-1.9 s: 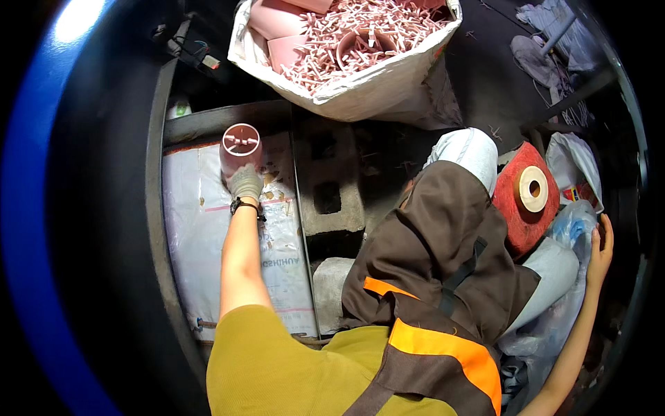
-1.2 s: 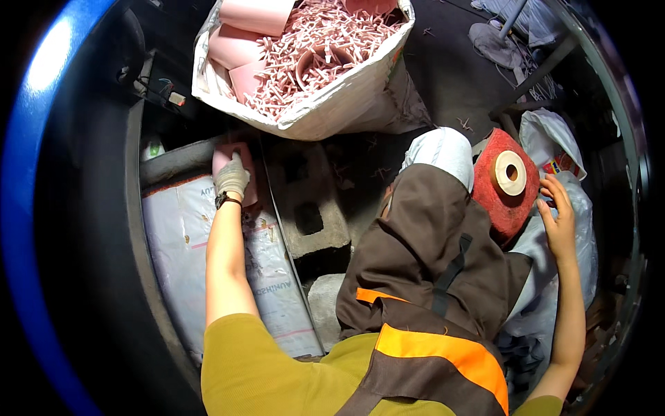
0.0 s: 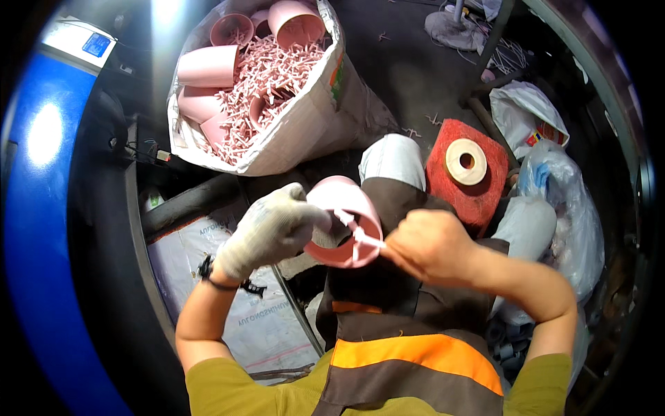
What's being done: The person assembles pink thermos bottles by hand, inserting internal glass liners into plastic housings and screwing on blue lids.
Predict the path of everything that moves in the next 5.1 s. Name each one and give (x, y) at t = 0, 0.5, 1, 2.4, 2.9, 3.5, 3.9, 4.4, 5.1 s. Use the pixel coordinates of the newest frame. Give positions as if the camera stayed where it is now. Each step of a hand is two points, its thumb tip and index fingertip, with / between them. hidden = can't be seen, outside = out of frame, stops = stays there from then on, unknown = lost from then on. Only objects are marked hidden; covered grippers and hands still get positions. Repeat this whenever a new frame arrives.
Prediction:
pink thermos housing: (341, 220) (343, 247) (306, 213) (497, 294) (443, 274) (447, 276) (451, 278) (444, 294) (453, 290)
blue lid with spout and handle: hidden hidden hidden (531, 247) (511, 193) (483, 212) (477, 220) (476, 235) (497, 243)
pink plastic sprue: (359, 233) (353, 244) (354, 8) hidden hidden hidden hidden hidden hidden
left hand: (313, 225)/(324, 224) (352, 204)/(365, 182) (281, 164)/(295, 153) (521, 258)/(530, 247) (456, 221)/(469, 212) (453, 172)/(479, 203) (463, 194)/(480, 212) (470, 241)/(474, 227) (486, 174)/(483, 154)
right hand: (383, 256)/(397, 252) (398, 243)/(403, 238) (352, 121)/(370, 46) (568, 208)/(541, 211) (521, 232)/(528, 208) (517, 208)/(510, 231) (510, 217)/(499, 229) (500, 241)/(492, 239) (497, 291)/(503, 218)

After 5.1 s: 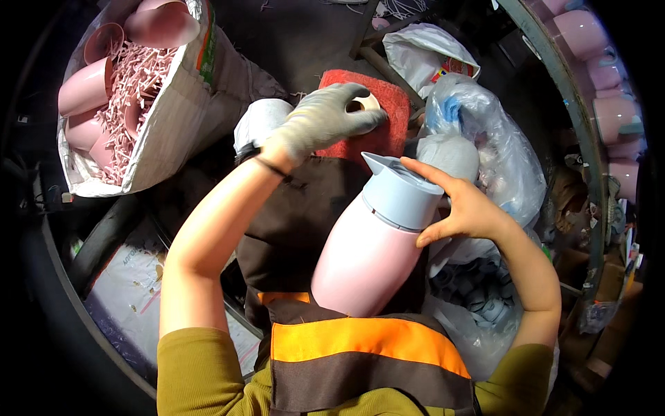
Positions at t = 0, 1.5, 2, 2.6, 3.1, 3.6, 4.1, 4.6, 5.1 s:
pink thermos housing: (366, 258) (360, 121) (362, 127) (382, 128) (578, 61) (582, 34) stops
blue lid with spout and handle: (402, 193) (377, 76) (389, 100) (400, 91) hidden hidden hidden hidden hidden
cream ring-shaped block: (359, 108) outside (419, 72) (412, 56) (347, 110) (343, 115) (345, 115) (347, 112) (341, 103)
left hand: (374, 118)/(368, 97) (516, 20)/outside (435, 104)/(452, 42) (429, 77)/(442, 15) (368, 133)/(369, 94) (364, 134)/(365, 96) (367, 134)/(366, 99) (368, 128)/(364, 99) (375, 116)/(360, 96)
right hand: (421, 247)/(406, 162) (440, 125)/(449, 107) (435, 121)/(442, 109) (452, 137)/(465, 97) unknown

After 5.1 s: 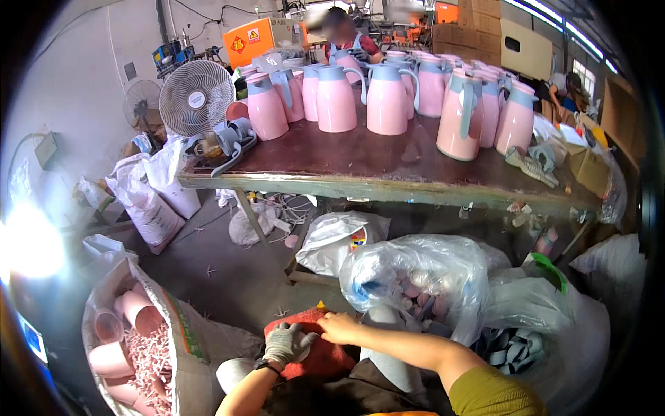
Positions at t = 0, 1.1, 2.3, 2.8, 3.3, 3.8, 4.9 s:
cream ring-shaped block: (291, 339) (303, 355) (301, 355) (298, 356) (302, 356) (290, 346) (290, 346)
left hand: (314, 336)/(299, 328) (297, 328)/(294, 327) (298, 329)/(297, 326) (295, 328)/(294, 327) (300, 327)/(296, 328) (280, 325)/(274, 319) outside
right hand: (322, 334)/(322, 322) (304, 346)/(307, 332) (303, 345)/(303, 330) (300, 344)/(301, 328) (305, 344)/(306, 332) (318, 319)/(314, 322) (280, 404)/(262, 379)

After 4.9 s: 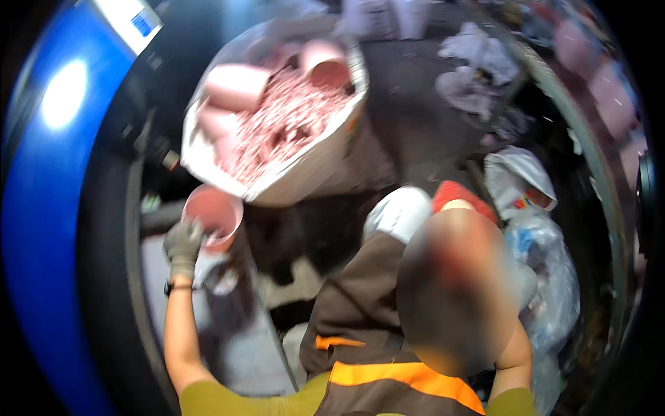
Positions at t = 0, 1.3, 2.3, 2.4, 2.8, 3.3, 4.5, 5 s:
pink thermos housing: (213, 218) (523, 228) (540, 260) (535, 257) (510, 300) (490, 331) (430, 289) (428, 316)
pink plastic sprue: hidden hidden (501, 218) (507, 228) hidden hidden (476, 310) hidden
left hand: (200, 222)/(193, 232) (455, 256)/(453, 223) (488, 209)/(493, 197) (496, 213)/(501, 197) (492, 248)/(499, 239) (473, 286)/(483, 274) (432, 237)/(426, 234) (437, 275)/(440, 270)
right hand: (451, 272)/(454, 230) (502, 251)/(496, 245) (499, 269)/(486, 264) (502, 268)/(490, 262) (507, 307)/(525, 292) (483, 298)/(484, 272) (484, 328)/(481, 321) (523, 225)/(523, 203)

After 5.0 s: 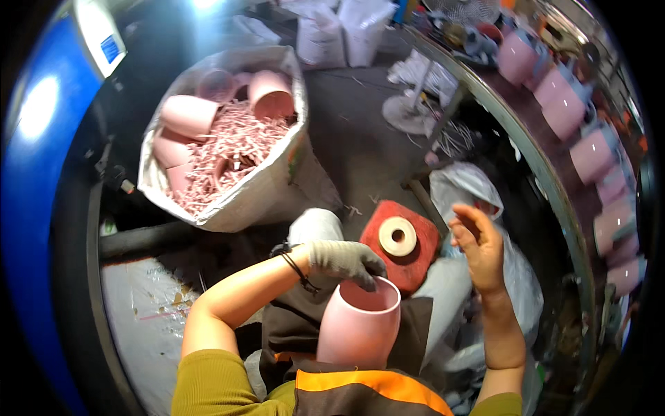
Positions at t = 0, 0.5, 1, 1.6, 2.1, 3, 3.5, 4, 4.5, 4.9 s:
pink thermos housing: (359, 322) (385, 320) (407, 326) (415, 330) (387, 326) (379, 320) (377, 316) (382, 323) (389, 325) (388, 325)
blue lid with spout and handle: hidden (469, 329) (472, 322) (474, 290) (424, 253) (437, 270) (442, 271) (435, 272) (430, 274) (413, 280)
left hand: (375, 288)/(379, 283) (405, 287)/(409, 285) (426, 294)/(428, 293) (452, 304)/(467, 285) (421, 289)/(430, 284) (397, 286)/(403, 283) (395, 287)/(398, 284) (396, 293)/(405, 293) (401, 248)/(418, 276) (394, 250)/(411, 273)
right hand: (453, 232)/(453, 212) (436, 372)/(435, 370) (463, 334)/(473, 326) (477, 312)/(497, 289) (422, 293)/(452, 256) (456, 290)/(449, 289) (462, 291)/(453, 289) (457, 290)/(448, 293) (463, 283)/(453, 276) (445, 282)/(441, 276)

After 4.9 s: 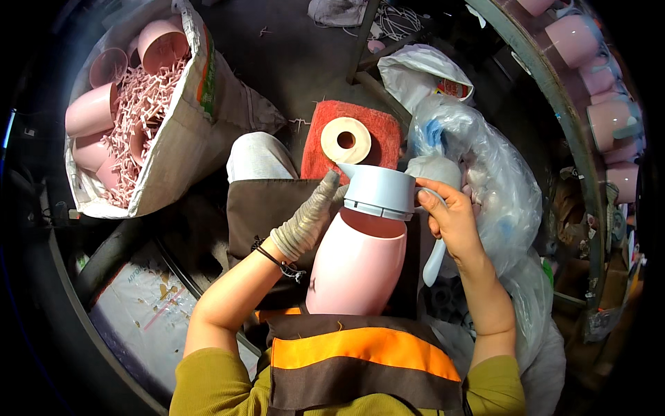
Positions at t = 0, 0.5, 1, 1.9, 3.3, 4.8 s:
cream ring-shaped block: (346, 140) (346, 140) (346, 140) (346, 140) (352, 142) outside
pink thermos housing: (357, 264) (356, 272) (354, 279) (353, 282) (366, 271) (379, 155)
blue lid with spout and handle: (379, 192) (373, 206) (371, 212) (367, 212) (418, 219) (370, 108)
left hand: (335, 166)/(373, 185) (361, 214)/(377, 199) (366, 225)/(373, 203) (371, 229)/(371, 202) (365, 165)/(360, 119) (484, 32)/outside
right hand: (419, 192)/(413, 183) (409, 207)/(405, 192) (406, 215)/(404, 199) (400, 216)/(401, 201) (427, 273)/(426, 186) (420, 150)/(429, 132)

